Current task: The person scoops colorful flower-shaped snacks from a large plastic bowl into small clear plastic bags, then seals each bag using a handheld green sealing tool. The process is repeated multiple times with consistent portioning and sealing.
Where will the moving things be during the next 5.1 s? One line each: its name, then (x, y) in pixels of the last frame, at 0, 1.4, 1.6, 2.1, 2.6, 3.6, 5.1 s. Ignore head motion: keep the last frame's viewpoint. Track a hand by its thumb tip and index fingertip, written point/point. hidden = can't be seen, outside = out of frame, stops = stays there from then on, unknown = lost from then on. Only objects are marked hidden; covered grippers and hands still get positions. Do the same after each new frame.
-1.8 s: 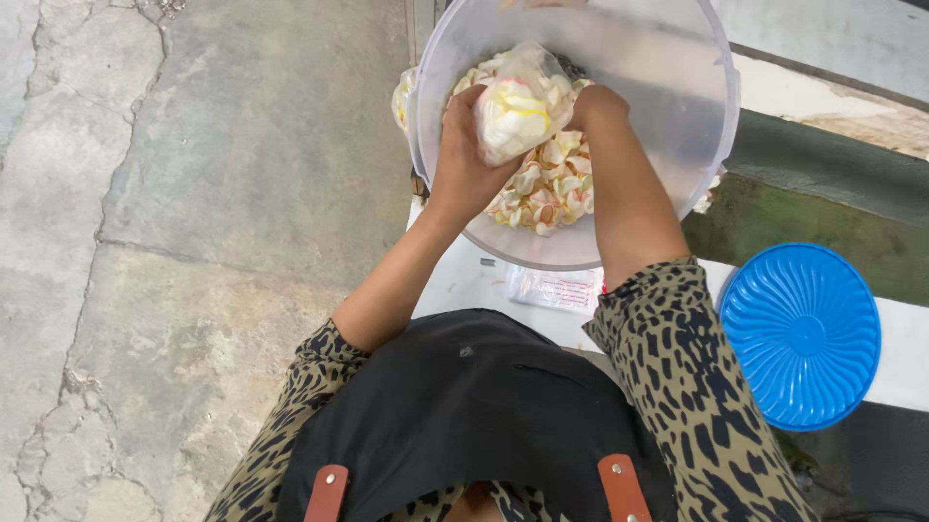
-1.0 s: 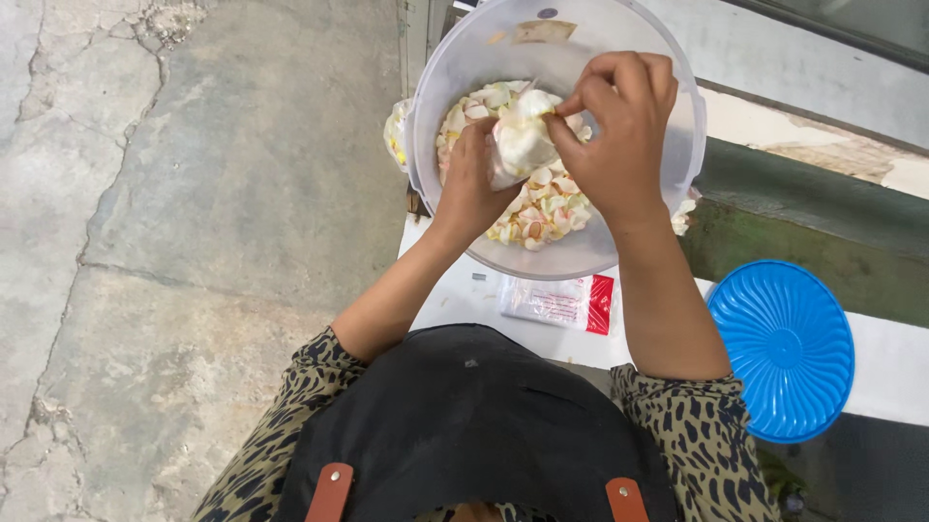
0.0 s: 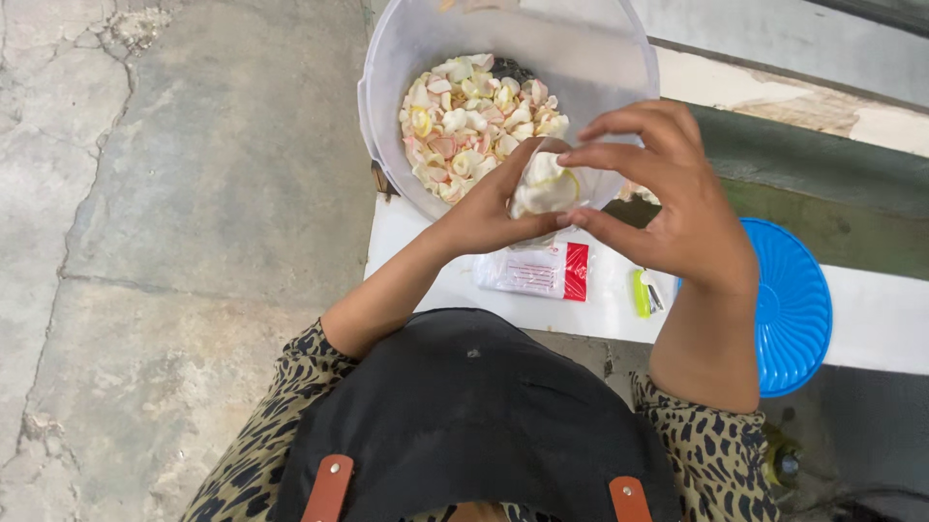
clear plastic snack bag: (546, 184) (550, 233) (557, 239) (565, 321) (580, 286) (583, 296) (585, 312)
left hand: (564, 224)/(563, 150) (550, 213)/(550, 204) (559, 228)/(556, 205) (590, 290)/(601, 292) (598, 286)/(595, 258) (581, 284)/(594, 254) (605, 312)/(599, 296)
right hand: (569, 213)/(570, 174) (567, 227)/(576, 204) (591, 217)/(603, 215) (617, 311)/(618, 268) (602, 268)/(608, 263) (597, 278)/(607, 266) (613, 300)/(604, 277)

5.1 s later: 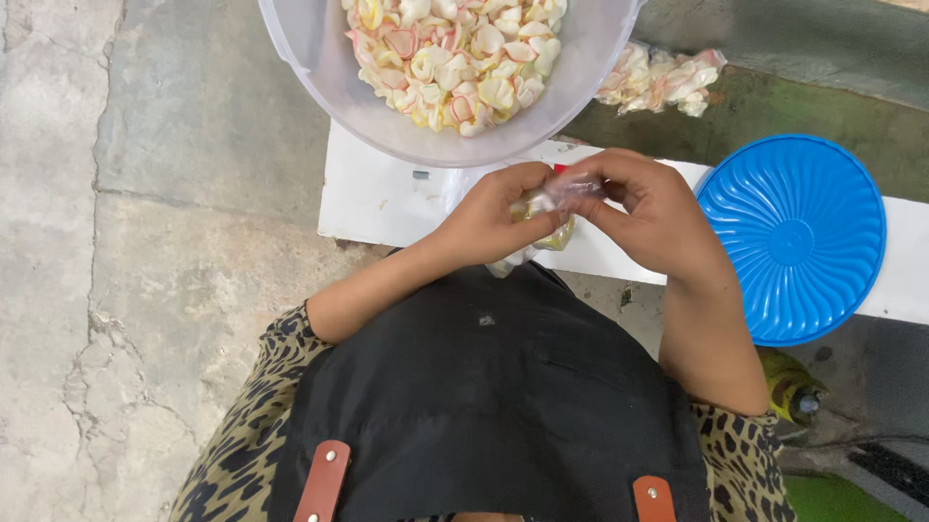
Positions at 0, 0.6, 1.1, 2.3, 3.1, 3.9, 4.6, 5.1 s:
clear plastic snack bag: (537, 220) (535, 228) (532, 235) (539, 257) (545, 254) (590, 258) (668, 209) (674, 201)
small green stapler: hidden hidden hidden hidden (658, 220) (658, 220) (765, 207) (802, 182)
left hand: (561, 220)/(558, 202) (558, 198)/(557, 197) (552, 190)/(550, 190) (564, 224)/(562, 207) (564, 242)/(569, 226) (610, 230)/(606, 226) (662, 207)/(661, 199) (674, 199)/(674, 192)
right hand: (570, 205)/(559, 177) (592, 198)/(593, 153) (579, 214)/(570, 198) (587, 216)/(594, 204) (578, 250)/(597, 235) (679, 218)/(700, 211) (749, 183)/(742, 184) (746, 149)/(729, 163)

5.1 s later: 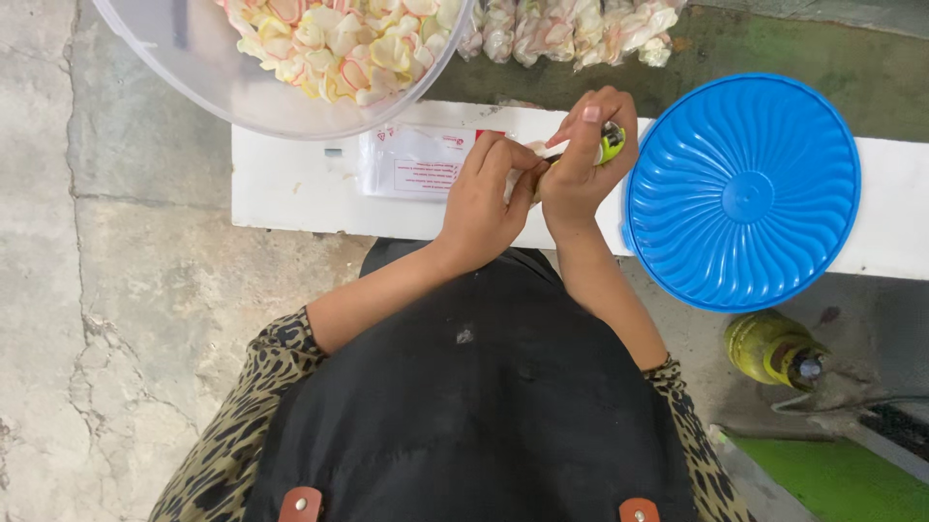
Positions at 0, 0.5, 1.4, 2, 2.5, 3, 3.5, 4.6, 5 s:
clear plastic snack bag: (531, 171) (488, 195) hidden hidden hidden hidden hidden hidden hidden
small green stapler: (601, 144) (526, 190) (514, 111) (527, 124) stops
clear plastic snack bag: hidden hidden hidden hidden (472, 136) (459, 144) (481, 122) (371, 47) (366, 54)
left hand: (533, 168)/(525, 162) (480, 142)/(476, 141) (414, 156)/(413, 144) (439, 152)/(426, 133) (440, 150)/(430, 151) (411, 141)/(390, 126) (445, 158)/(447, 150) (351, 19)/(342, 41) outside
right hand: (588, 103)/(581, 121) (495, 207)/(502, 162) (530, 128)/(537, 96) (497, 173)/(492, 151) (468, 179)/(470, 153) (519, 157)/(510, 149) (479, 156)/(491, 162) (382, 24)/outside outside/(386, 19)

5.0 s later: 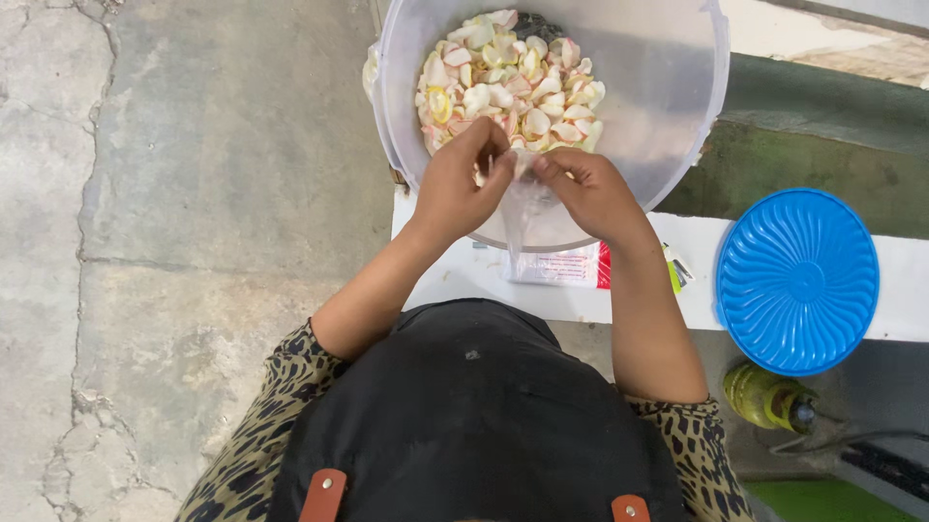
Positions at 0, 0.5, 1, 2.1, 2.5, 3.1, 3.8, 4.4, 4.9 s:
clear plastic snack bag: (518, 203) (549, 154) (516, 153) (441, 116) (457, 127) (466, 118) (444, 142) (442, 103) (438, 116)
handful of flower-shaped crackers: hidden hidden hidden (554, 83) (468, 116) hidden hidden hidden hidden
left hand: (515, 166)/(499, 151) (514, 205)/(503, 104) (494, 191)/(497, 100) (455, 145)/(420, 77) (475, 159)/(451, 91) (453, 125)/(439, 100) (429, 112)/(417, 109) (432, 103)/(419, 96) (421, 113)/(409, 105)
right hand: (540, 162)/(531, 174) (582, 134)/(585, 126) (546, 145)/(549, 126) (526, 93)/(531, 78) (461, 131)/(468, 95) (482, 107)/(493, 89) (493, 178)/(497, 148) (477, 105)/(466, 89) (441, 20)/outside

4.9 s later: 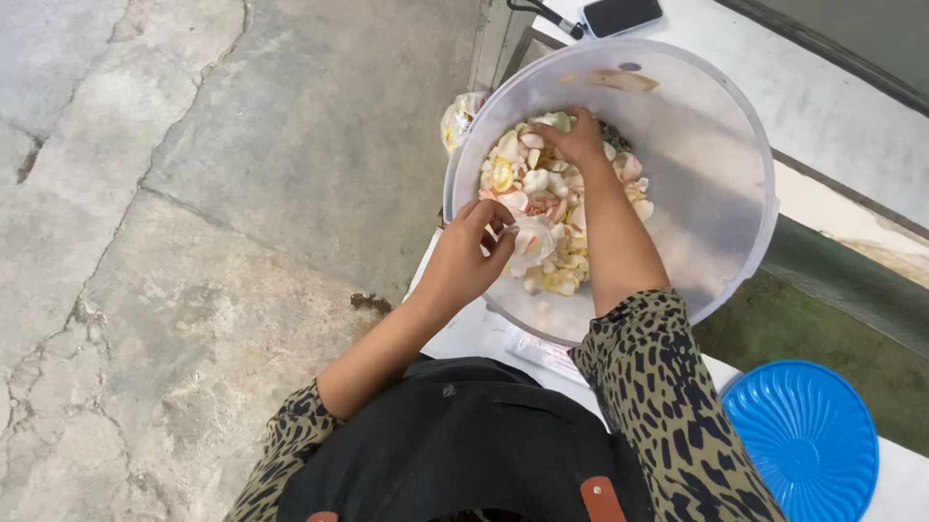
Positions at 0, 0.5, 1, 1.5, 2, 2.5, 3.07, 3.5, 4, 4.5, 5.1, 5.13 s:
clear plastic snack bag: (528, 241) (507, 217) (515, 217) (518, 237) (538, 225) (529, 235) (518, 224) (530, 233) (532, 239) (526, 237) (524, 247) (523, 250)
handful of flower-shaped crackers: hidden (535, 142) (523, 196) hidden hidden hidden hidden hidden hidden hidden hidden hidden
handful of flower-shaped crackers: hidden hidden hidden hidden hidden hidden hidden (546, 221) (534, 240) hidden hidden hidden
left hand: (514, 233)/(506, 222) (490, 201)/(481, 189) (492, 202)/(484, 198) (504, 218)/(508, 206) (544, 275)/(542, 260) (513, 228)/(502, 214) (503, 212)/(492, 205) (506, 218)/(499, 213) (516, 229)/(510, 221) (514, 228)/(509, 220) (497, 244)/(506, 225) (497, 247)/(509, 227)
right hand: (537, 129)/(569, 108) (539, 134)/(547, 121) (538, 196)/(551, 188) (514, 244)/(521, 234) (537, 218)/(560, 212) (568, 205)/(565, 185) (542, 245)/(550, 225) (563, 248)/(562, 221) (524, 262)/(531, 230) (527, 229)/(539, 226) (584, 192)/(584, 177) (590, 173)/(589, 160)

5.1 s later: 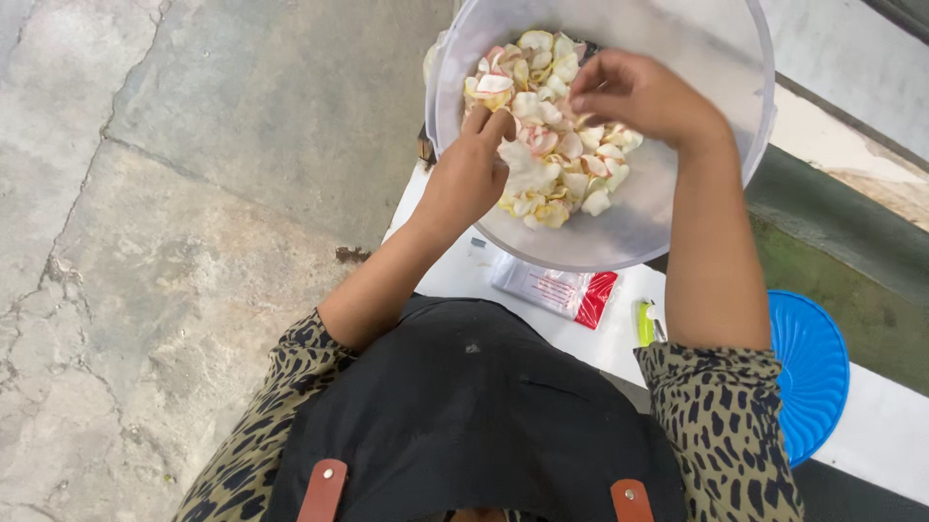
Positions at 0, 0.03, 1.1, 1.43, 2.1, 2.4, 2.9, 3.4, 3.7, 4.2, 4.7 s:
clear plastic snack bag: (524, 165) (522, 168) (520, 136) (530, 131) (536, 140) (529, 145) (523, 147) (544, 125) (543, 118) (530, 132) (522, 114)
handful of flower-shaped crackers: hidden hidden (579, 37) (579, 97) (536, 143) hidden hidden hidden hidden hidden hidden
left hand: (494, 164)/(504, 142) (495, 167)/(508, 143) (493, 129)/(491, 122) (510, 130)/(503, 127) (519, 129)/(514, 124) (524, 141)/(521, 135) (521, 126)/(513, 115) (534, 177)/(528, 91) (533, 171)/(529, 86) (526, 170)/(509, 81) (516, 151)/(488, 70)
right hand: (584, 106)/(584, 90) (590, 87)/(588, 73) (574, 59)/(585, 16) (550, 111)/(596, 85) (519, 155)/(545, 139) (519, 171)/(519, 150) (520, 176)/(532, 121) (594, 132)/(614, 94) (581, 140)/(592, 128) (550, 112)/(550, 97) (625, 83)/(608, 73)

